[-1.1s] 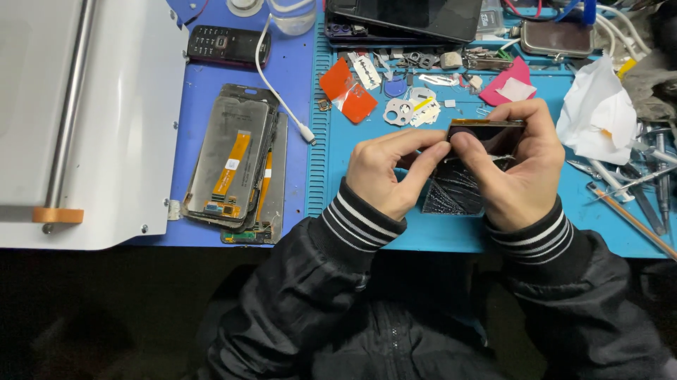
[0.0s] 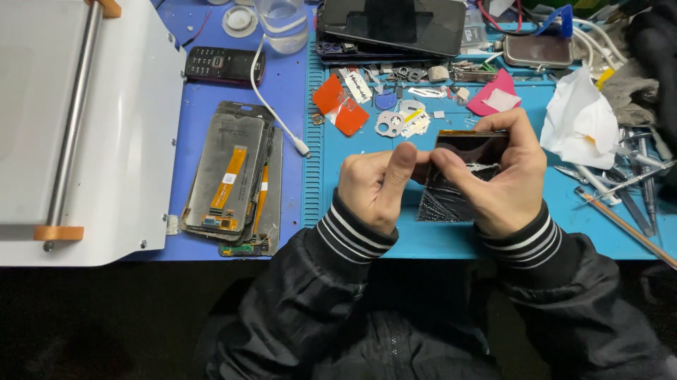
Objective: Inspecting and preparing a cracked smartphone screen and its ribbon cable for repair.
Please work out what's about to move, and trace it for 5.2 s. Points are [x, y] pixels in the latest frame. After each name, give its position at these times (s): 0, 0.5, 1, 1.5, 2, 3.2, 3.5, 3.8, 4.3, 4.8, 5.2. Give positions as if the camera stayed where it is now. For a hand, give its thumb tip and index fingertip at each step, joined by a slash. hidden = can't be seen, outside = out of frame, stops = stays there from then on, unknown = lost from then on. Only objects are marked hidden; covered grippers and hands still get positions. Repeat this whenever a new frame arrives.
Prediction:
left hand: [409, 152]/[433, 159] [409, 155]/[429, 165] [415, 156]/[432, 171] [439, 156]/[443, 148] [436, 153]/[436, 161] [436, 157]/[436, 163] [437, 158]/[437, 169] stops
right hand: [438, 151]/[478, 134] [438, 152]/[479, 136] [450, 158]/[480, 135] [447, 170]/[484, 134] [444, 162]/[481, 136] [450, 171]/[475, 145] [452, 157]/[472, 147] [450, 171]/[472, 147] [449, 171]/[470, 152] [454, 170]/[477, 157] [455, 167]/[473, 154]

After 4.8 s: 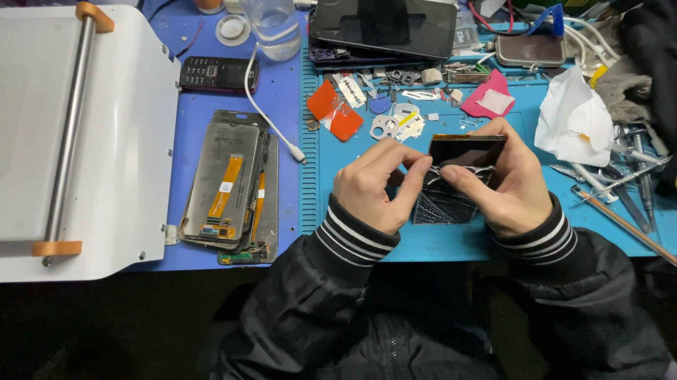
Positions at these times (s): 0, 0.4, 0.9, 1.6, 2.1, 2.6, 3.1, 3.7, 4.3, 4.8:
right hand: [445, 167]/[467, 153] [445, 163]/[463, 150] [459, 159]/[462, 141] [452, 162]/[457, 155] [457, 157]/[461, 158] [459, 157]/[464, 158] [475, 172]/[467, 151] [486, 164]/[491, 183] [479, 158]/[486, 180] [484, 161]/[490, 176]

